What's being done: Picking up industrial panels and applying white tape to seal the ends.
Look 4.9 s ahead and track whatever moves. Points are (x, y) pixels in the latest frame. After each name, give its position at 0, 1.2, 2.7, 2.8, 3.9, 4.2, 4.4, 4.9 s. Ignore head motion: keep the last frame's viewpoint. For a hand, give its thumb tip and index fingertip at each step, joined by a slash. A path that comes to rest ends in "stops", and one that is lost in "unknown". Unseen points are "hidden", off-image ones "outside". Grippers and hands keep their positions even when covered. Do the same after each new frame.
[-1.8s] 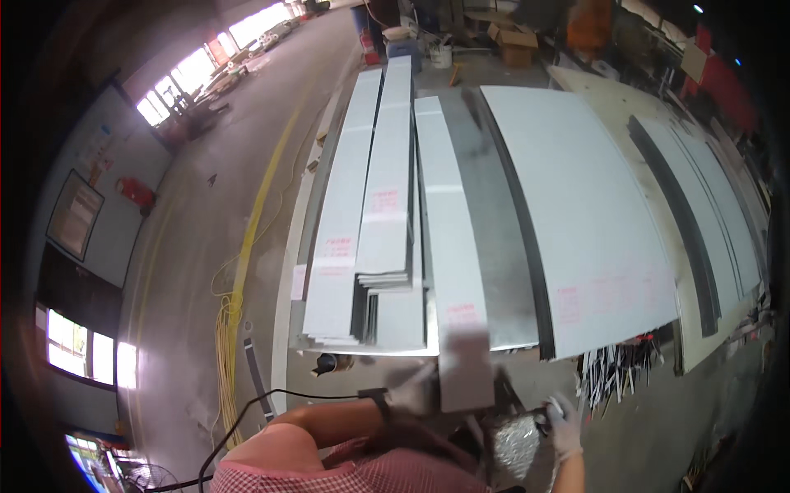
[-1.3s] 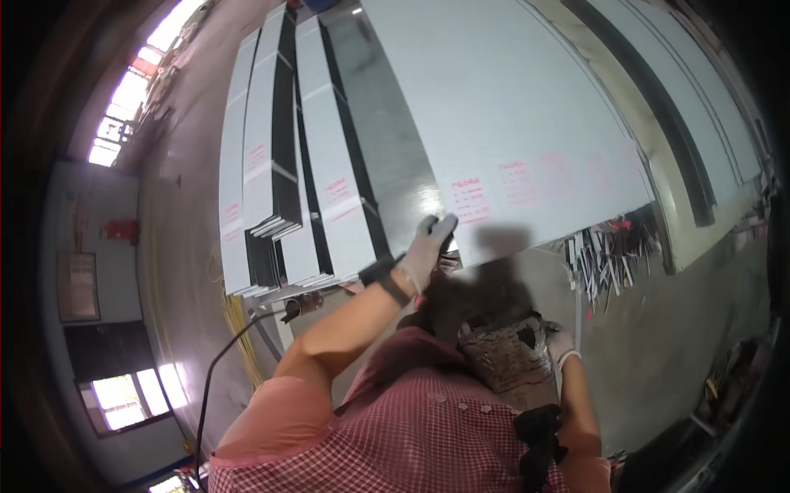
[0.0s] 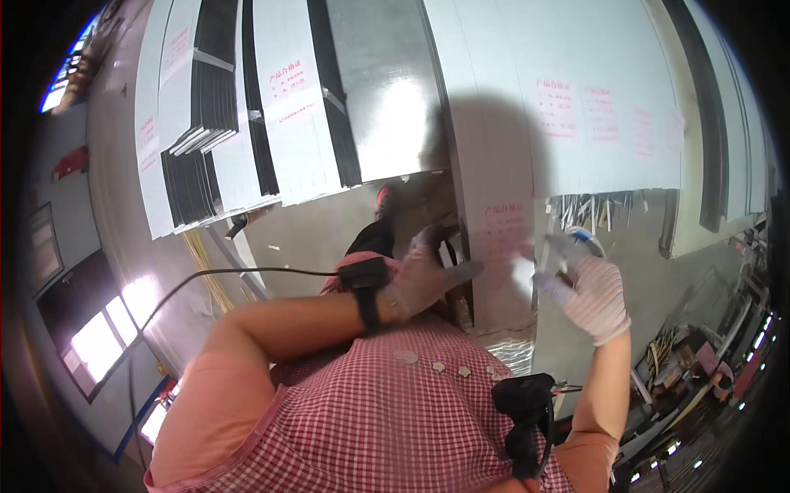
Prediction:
bundle of long white panels: (490, 142) (496, 156) (501, 172) (501, 172) (499, 178) (500, 186) (502, 237) (511, 258)
roll of white tape: (583, 244) (486, 267) hidden hidden (549, 228) (545, 264) (550, 301) hidden
left hand: (474, 258)/(450, 226) (474, 283)/(478, 252) (467, 233)/(474, 223) (468, 239)/(477, 225) (483, 252)/(480, 222) (480, 224)/(462, 208) (482, 314)/(478, 283) (463, 220)/(465, 223)
right hand: (536, 273)/(553, 239) (486, 273)/(515, 227) (520, 222)/(519, 204) (516, 222)/(513, 203) (542, 223)/(538, 221) (530, 279)/(536, 251) (536, 320)/(537, 297) (535, 216)/(528, 211)

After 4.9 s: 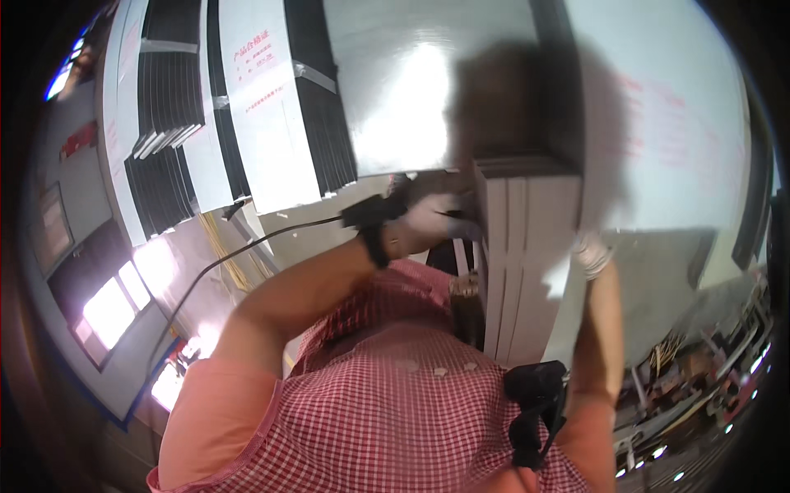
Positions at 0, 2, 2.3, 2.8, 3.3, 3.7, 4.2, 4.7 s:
bundle of long white panels: (525, 271) (405, 363) (427, 344) (430, 327) (411, 353) (419, 330) outside (197, 56)
left hand: (473, 223)/(475, 226) (387, 280)/(403, 285) (414, 333)/(423, 342) (424, 329)/(431, 337) (365, 370)/(390, 331) (321, 437)/(344, 352) (199, 9)/outside (528, 83)/(461, 5)
right hand: (558, 226)/(550, 217) (413, 465)/(424, 433) (437, 352)/(428, 353) (435, 336)/(428, 334) (417, 441)/(445, 422) (431, 411)/(458, 383) (364, 166)/(382, 128) (568, 252)/(565, 243)

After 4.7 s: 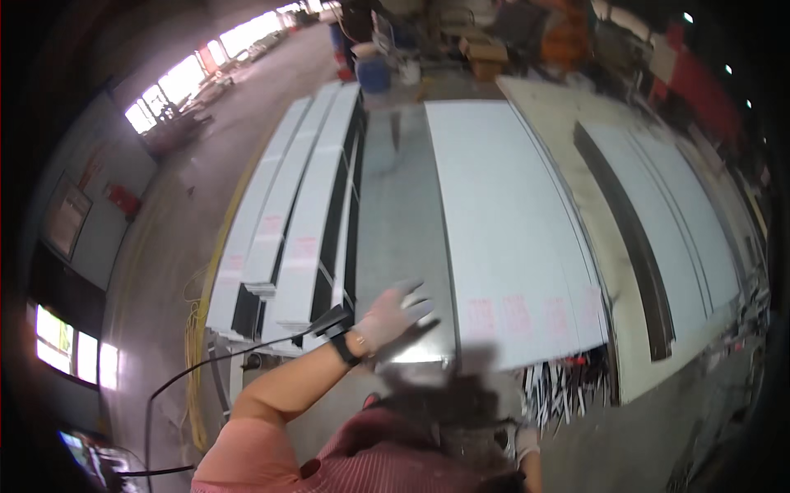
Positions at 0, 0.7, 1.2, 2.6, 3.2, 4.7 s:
bundle of long white panels: (467, 222) (471, 255) (486, 319) (487, 330) (490, 333) (489, 351)
roll of white tape: hidden (488, 385) (523, 409) (461, 413) (532, 402) (445, 390)
left hand: (436, 303)/(421, 276) (477, 319)/(463, 318) (485, 396)/(478, 387) (453, 408)/(455, 401) (482, 405)/(473, 395) (446, 397)/(451, 393)
right hand: (514, 436)/(512, 431) (495, 376)/(505, 366) (509, 414)/(510, 401) (474, 414)/(500, 375) (521, 401)/(524, 398) (477, 408)/(507, 373)

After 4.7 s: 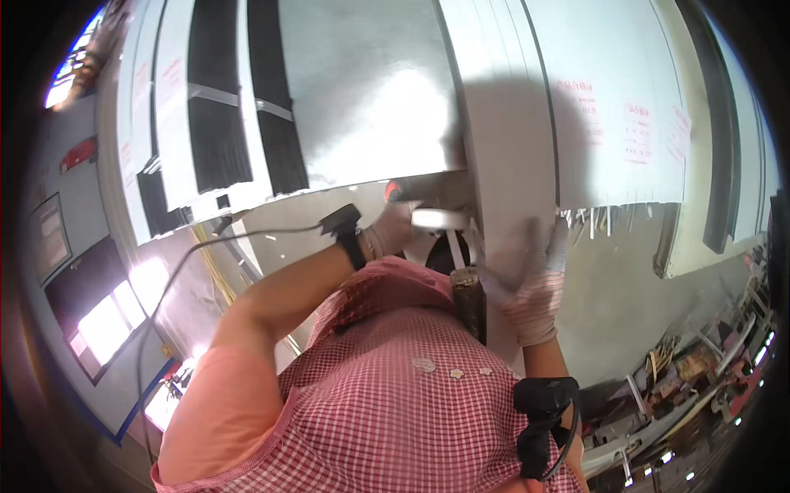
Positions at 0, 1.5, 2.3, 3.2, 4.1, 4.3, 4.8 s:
bundle of long white panels: (510, 185) (508, 240) (518, 236) (507, 285) (397, 328) (397, 330) (375, 362)
roll of white tape: (439, 219) (506, 295) (438, 221) (561, 273) hidden hidden hidden
left hand: (443, 233)/(449, 223) (455, 319)/(455, 308) (435, 218)/(445, 217) (483, 221)/(492, 190) (421, 334)/(430, 346) (424, 361)/(424, 360) (388, 299)/(403, 299)
right hand: (487, 268)/(537, 218) (512, 323)/(494, 304) (489, 265)/(540, 214) (553, 267)/(547, 264) (439, 341)/(429, 346) (433, 360)/(428, 359) (416, 451)/(435, 424)

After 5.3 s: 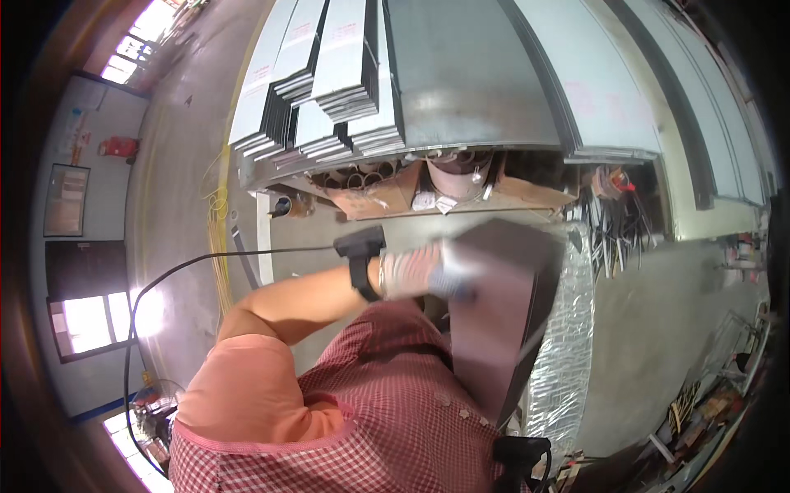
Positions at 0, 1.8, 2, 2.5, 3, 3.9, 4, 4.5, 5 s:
bundle of long white panels: (496, 320) (419, 67) stops
bundle of long white panels: (574, 68) (556, 69) (570, 111) (582, 124) (580, 169) (590, 124) (588, 128) stops
roll of white tape: hidden (591, 198) (608, 192) (646, 178) (555, 203) (608, 191) (632, 195) (623, 198) (615, 189)
left hand: (463, 296)/(480, 276) (577, 122)/(553, 122) (580, 157)/(564, 163) (589, 192)/(567, 189) (569, 208)/(566, 211) (599, 203)/(590, 184) (595, 205)/(584, 188) (570, 174)/(563, 171) (588, 216)/(582, 225)
right hand: (477, 455)/(496, 429) (608, 185)/(598, 177) (610, 193)/(598, 190) (626, 188)/(625, 183) (602, 209)/(588, 201) (605, 203)/(601, 184) (616, 194)/(611, 184) (619, 211)/(614, 198) (627, 196)/(611, 198)

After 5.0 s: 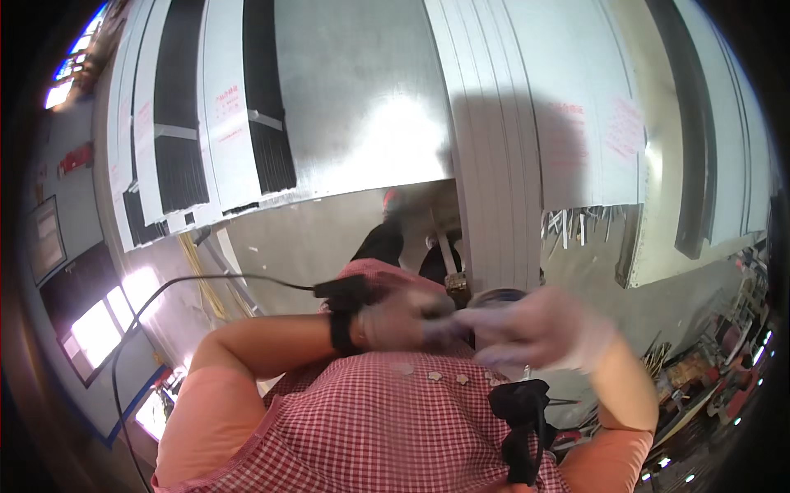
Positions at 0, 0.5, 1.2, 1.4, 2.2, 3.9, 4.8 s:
bundle of long white panels: (496, 179) (496, 179) (500, 186) (511, 203) (503, 247) (505, 273) (412, 343)
roll of white tape: (497, 306) (555, 233) (488, 262) (490, 271) (500, 306) (549, 267) hidden
left hand: (452, 322)/(450, 320) (464, 249)/(473, 237) (480, 272)/(477, 236) (494, 274)/(482, 238) (473, 330)/(470, 315) (503, 234)/(497, 211) (411, 342)/(419, 354)
right hand: (503, 335)/(487, 313) (539, 235)/(541, 222) (488, 290)/(483, 252) (548, 234)/(543, 224) (490, 343)/(483, 312) (547, 264)/(550, 250) (431, 348)/(419, 356)

